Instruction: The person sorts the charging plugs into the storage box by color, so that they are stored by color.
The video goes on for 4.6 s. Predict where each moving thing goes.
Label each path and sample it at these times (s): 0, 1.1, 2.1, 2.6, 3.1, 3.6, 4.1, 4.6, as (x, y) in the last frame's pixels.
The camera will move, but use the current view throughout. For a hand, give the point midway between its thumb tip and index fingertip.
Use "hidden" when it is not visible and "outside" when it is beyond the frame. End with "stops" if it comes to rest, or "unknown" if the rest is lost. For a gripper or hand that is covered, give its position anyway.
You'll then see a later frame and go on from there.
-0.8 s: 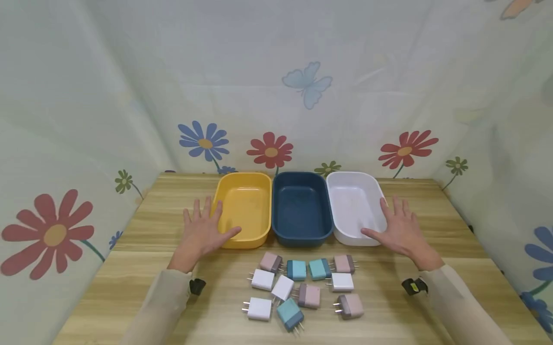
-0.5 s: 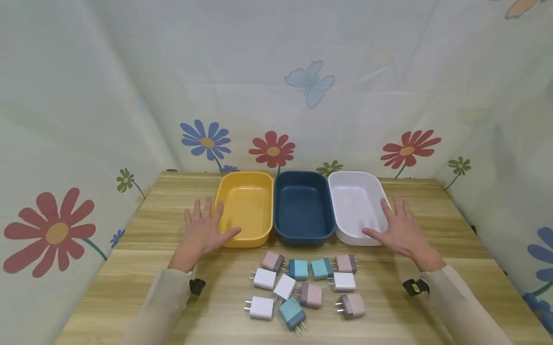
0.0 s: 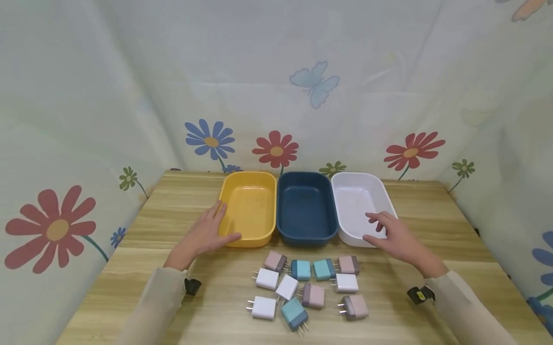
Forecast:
white charging plug: (347, 283) (347, 283) (346, 283) (347, 282) (342, 276) (335, 265) (325, 248) (312, 230)
right hand: (356, 226) (339, 277) (336, 281) (333, 281) (331, 274) (326, 264) (316, 248) (303, 231)

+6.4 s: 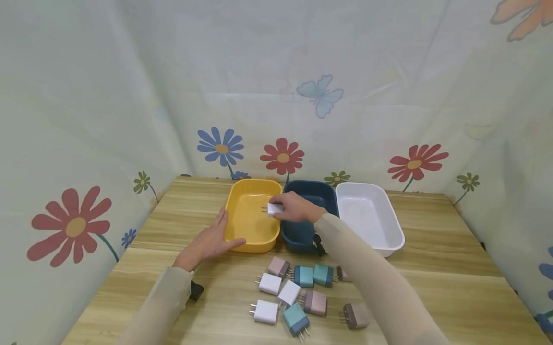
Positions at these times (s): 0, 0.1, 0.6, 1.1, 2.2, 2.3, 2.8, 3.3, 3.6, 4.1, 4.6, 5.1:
white charging plug: (275, 208) (274, 207) (273, 204) (270, 213) (265, 218) stops
right hand: (265, 209) (264, 208) (265, 204) (268, 198) (280, 219) (281, 224) (283, 252) (283, 275) (284, 281) (284, 285) stops

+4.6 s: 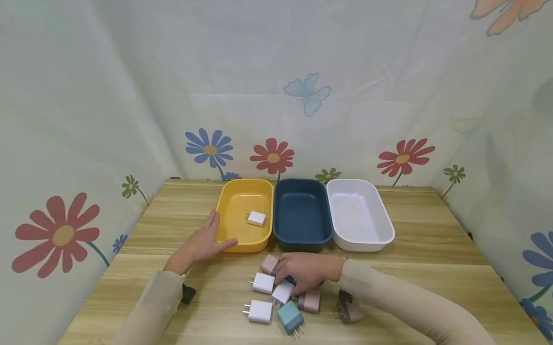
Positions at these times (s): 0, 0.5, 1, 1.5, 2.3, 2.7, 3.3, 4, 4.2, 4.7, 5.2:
white charging plug: (283, 291) (282, 292) (282, 290) (282, 287) (283, 267) (282, 253) (280, 232) (266, 224) (260, 220) (252, 213) (251, 211)
right hand: (277, 286) (277, 286) (277, 284) (277, 282) (280, 264) (278, 251) (277, 232) (263, 223) (257, 219) (249, 212) (249, 211)

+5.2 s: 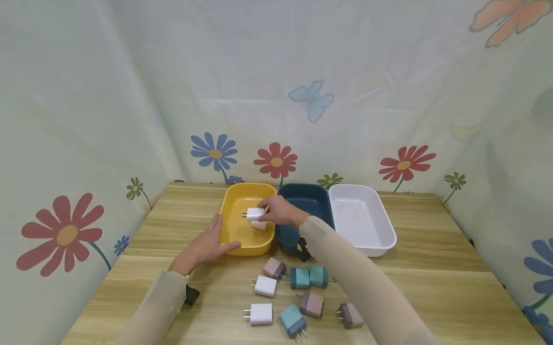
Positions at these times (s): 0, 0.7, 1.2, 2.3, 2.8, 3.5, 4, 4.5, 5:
white charging plug: (255, 214) (250, 215) (238, 227) stops
right hand: (252, 214) (247, 216) (250, 210) (261, 248) (260, 282) (257, 304) (257, 309) stops

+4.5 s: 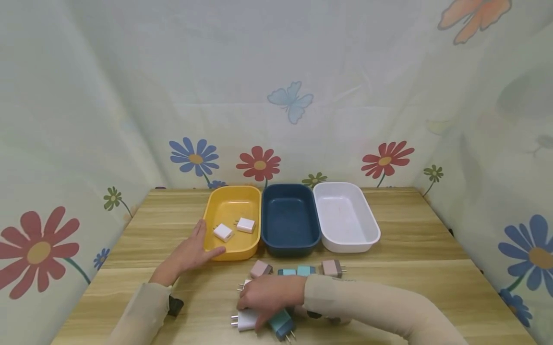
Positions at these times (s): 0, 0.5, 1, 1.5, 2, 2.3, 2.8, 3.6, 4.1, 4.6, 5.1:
white charging plug: (247, 320) (246, 321) (243, 296) (253, 251) (260, 234) (257, 230) (248, 229) (246, 232) (245, 234) (236, 243) (236, 243)
right hand: (245, 317) (241, 316) (237, 293) (246, 249) (252, 233) (249, 228) (241, 228) (240, 231) (240, 230) (249, 228) (255, 240)

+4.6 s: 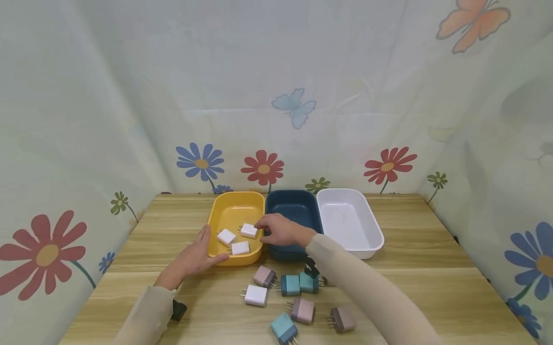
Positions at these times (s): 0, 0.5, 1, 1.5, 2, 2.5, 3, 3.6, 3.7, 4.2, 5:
white charging plug: (256, 295) (256, 295) (256, 295) (256, 295) (255, 295) (254, 295) (252, 297) (252, 299) (252, 299) (254, 292) (257, 250)
right hand: (253, 232) (259, 244) (256, 265) (256, 285) (252, 291) (249, 292) (245, 295) (246, 297) (246, 296) (247, 289) (250, 249)

